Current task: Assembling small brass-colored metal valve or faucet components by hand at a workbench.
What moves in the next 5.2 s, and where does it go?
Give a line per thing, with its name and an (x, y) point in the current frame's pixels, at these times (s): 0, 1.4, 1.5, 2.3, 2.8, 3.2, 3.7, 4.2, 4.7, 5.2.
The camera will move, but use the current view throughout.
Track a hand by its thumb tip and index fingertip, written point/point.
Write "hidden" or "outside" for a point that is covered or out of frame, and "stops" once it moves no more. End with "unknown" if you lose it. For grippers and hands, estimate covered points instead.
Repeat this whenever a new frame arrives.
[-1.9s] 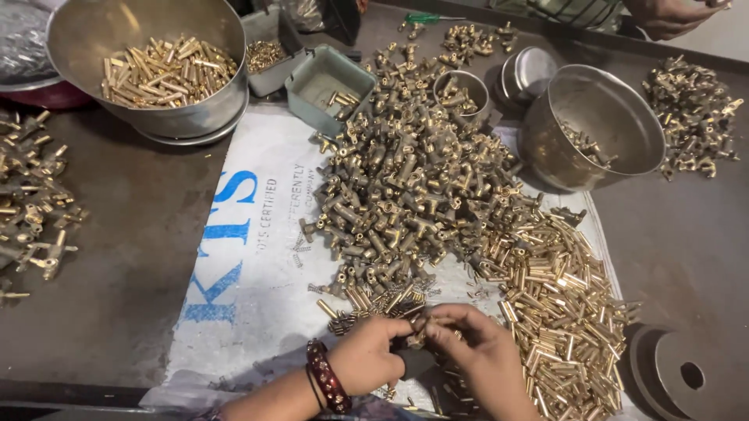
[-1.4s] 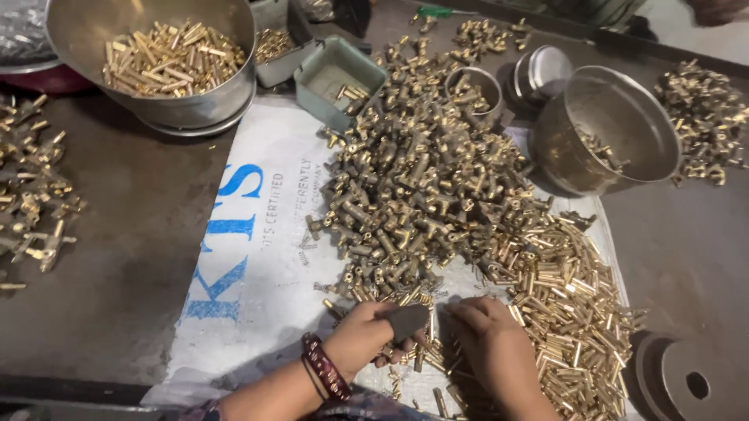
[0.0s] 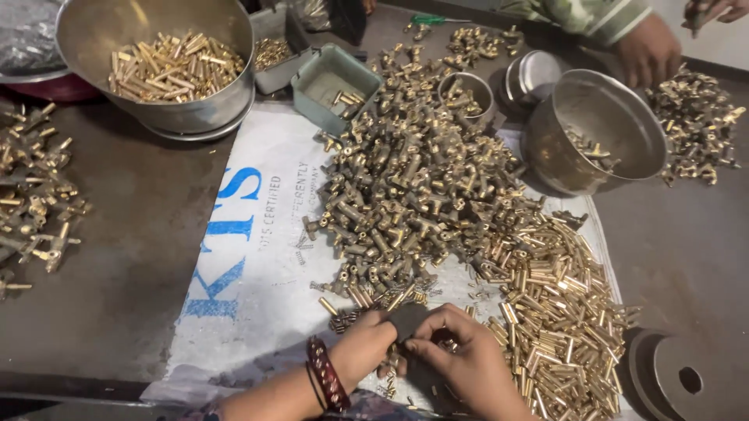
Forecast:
brass valve body with spindle: (398, 351) (416, 348) (414, 342) (417, 342) (420, 346) (420, 351) (396, 338) (404, 346) (397, 335) (398, 339)
left hand: (414, 315)/(421, 344) (415, 369)/(420, 351) (413, 363)/(418, 346) (415, 361)/(429, 345) (432, 370)/(422, 356) (419, 366)/(437, 349) (405, 318)/(418, 326) (408, 319)/(420, 339) (407, 310)/(419, 326) (404, 310)/(415, 328)
right hand: (428, 334)/(434, 325) (426, 352)/(433, 339) (428, 351)/(429, 338) (467, 317)/(464, 298) (444, 338)/(443, 316) (437, 351)/(447, 336) (487, 279)/(481, 263) (473, 275)/(475, 266) (443, 273)/(448, 267) (451, 297)/(456, 289)

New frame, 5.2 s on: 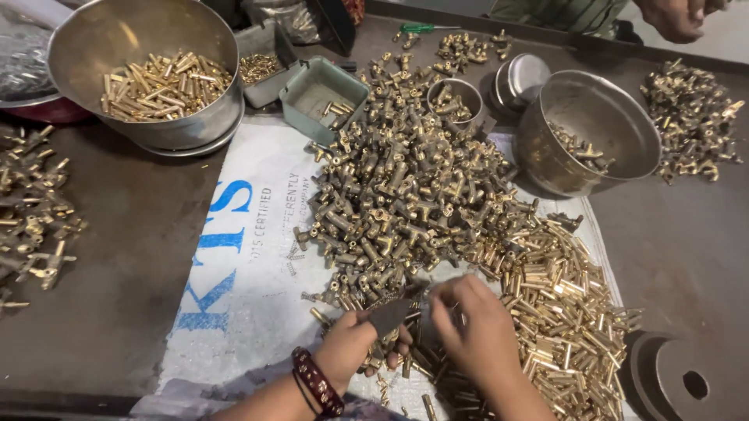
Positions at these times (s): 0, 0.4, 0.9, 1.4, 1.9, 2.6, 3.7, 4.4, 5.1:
brass valve body with spindle: (384, 345) (376, 356) (242, 278) (101, 196) stops
brass valve body: hidden hidden hidden hidden (384, 323) (392, 333) (395, 334) (395, 346) (388, 378)
left hand: (392, 316)/(404, 334) (386, 314)/(398, 325) (301, 284)/(311, 273) (310, 289)/(341, 257) (397, 341)/(403, 333) (387, 355)/(405, 331) (399, 360)/(414, 349) (407, 368)/(412, 358) (404, 361)/(410, 376)
right hand: (437, 301)/(442, 293) (403, 347)/(408, 333) (475, 295)/(481, 288) (509, 263)/(513, 248) (451, 333)/(451, 317) (444, 332)/(445, 315) (477, 313)/(478, 302) (436, 331)/(431, 316) (415, 368)/(406, 338)

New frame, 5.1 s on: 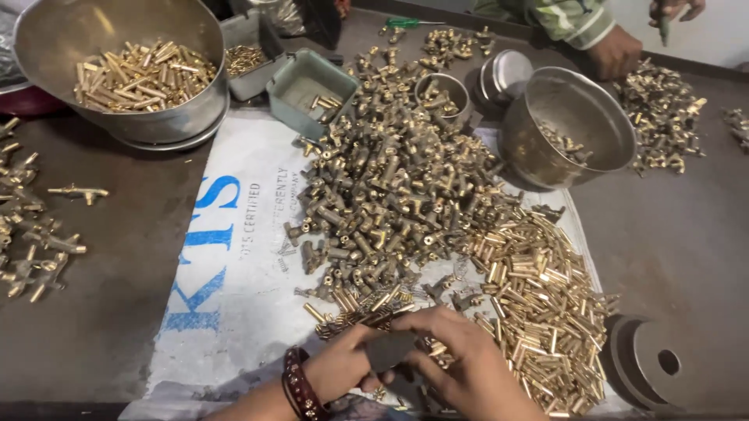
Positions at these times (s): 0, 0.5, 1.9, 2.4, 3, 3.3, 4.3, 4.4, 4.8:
brass valve body: (386, 372) (382, 354) (378, 348) (384, 355) (386, 331) (389, 332) (385, 331) (387, 333) (387, 341)
left hand: (401, 354)/(407, 369) (390, 328)/(398, 357) (383, 313)/(398, 333) (385, 342)/(404, 348) (391, 357)/(407, 342) (394, 359)/(407, 340) (399, 354)/(407, 345) (400, 356)/(409, 348) (392, 361)/(405, 351)
right hand: (413, 360)/(403, 331) (441, 320)/(439, 307) (392, 347)/(399, 338) (435, 293)/(440, 268) (433, 301)/(433, 288) (420, 306)/(423, 293) (430, 290)/(424, 278) (433, 287)/(425, 275) (428, 301)/(428, 287)

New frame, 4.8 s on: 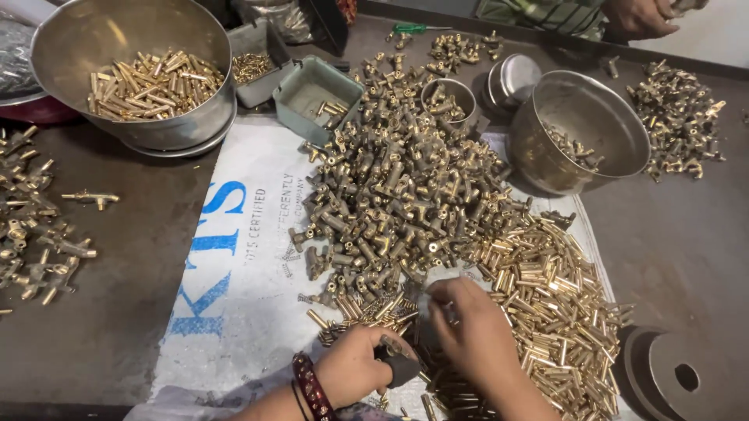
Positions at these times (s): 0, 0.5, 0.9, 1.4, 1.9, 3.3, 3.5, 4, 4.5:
brass valve body: (392, 346) (382, 340) (392, 336) (384, 331) (389, 335) (386, 376) (382, 374) (384, 375) (380, 357)
left hand: (396, 367)/(410, 358) (396, 361)/(397, 356) (397, 360)/(417, 342) (390, 355)/(413, 340) (402, 356)/(415, 348) (404, 343)/(411, 367) (397, 339)/(405, 352) (400, 345)/(406, 360) (393, 331)/(404, 346)
right hand: (433, 307)/(433, 293) (390, 342)/(398, 336) (490, 293)/(490, 280) (484, 275)/(490, 260) (450, 302)/(451, 286) (412, 362)/(411, 337) (407, 359)/(410, 326) (406, 366)/(407, 328) (453, 336)/(453, 319)

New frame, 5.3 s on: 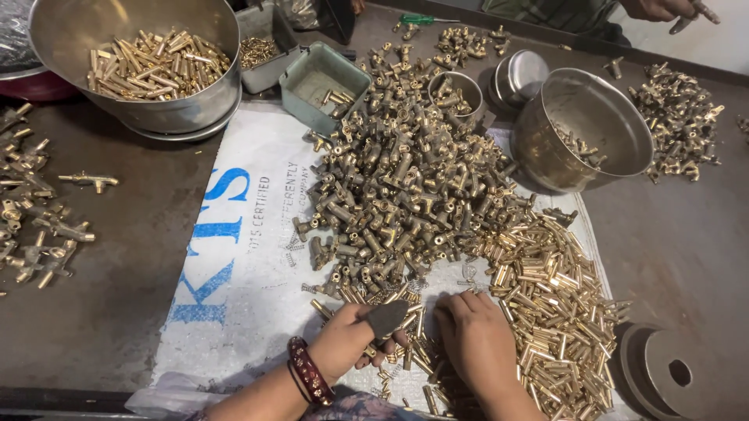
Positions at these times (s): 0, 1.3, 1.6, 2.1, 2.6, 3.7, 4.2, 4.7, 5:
left hand: (394, 315)/(401, 338) (385, 315)/(396, 330) stops
right hand: (439, 312)/(444, 305) (409, 346)/(415, 334) (406, 346)/(412, 332) (395, 344)/(400, 332) (393, 339)/(398, 325) (400, 338)/(404, 327) (401, 338)/(404, 328) (404, 337)/(410, 325) (404, 335)/(411, 324)

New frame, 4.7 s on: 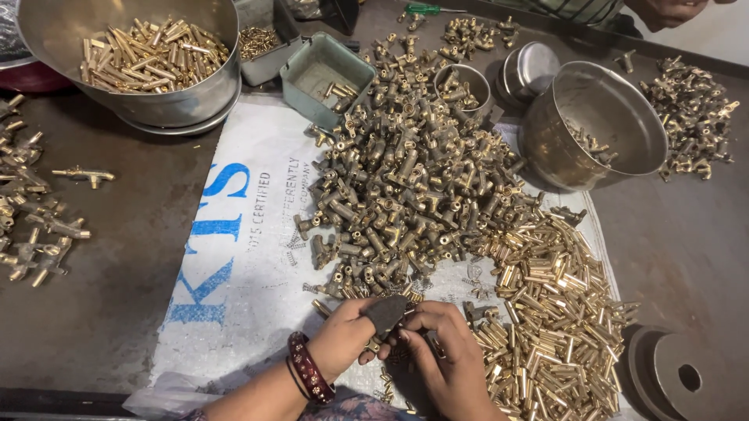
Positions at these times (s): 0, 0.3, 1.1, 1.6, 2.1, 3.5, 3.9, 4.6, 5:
brass valve body: (379, 343) (379, 342) (375, 342) (377, 344) (381, 349) (397, 327) (396, 330) stops
left hand: (388, 313)/(404, 322) (389, 311)/(402, 326) (388, 304)/(401, 324) (389, 313)/(402, 325) (396, 319)/(403, 340) (410, 348)/(418, 336) (409, 348)/(408, 335) (407, 353)/(425, 348) (402, 353)/(423, 348)
right hand: (407, 338)/(413, 326) (408, 336)/(414, 325) (399, 341)/(404, 329) (397, 343)/(407, 330) (476, 326)/(481, 305) (424, 333)/(425, 318) (423, 334)/(424, 326) (432, 350)/(437, 329) (436, 356)/(441, 334)

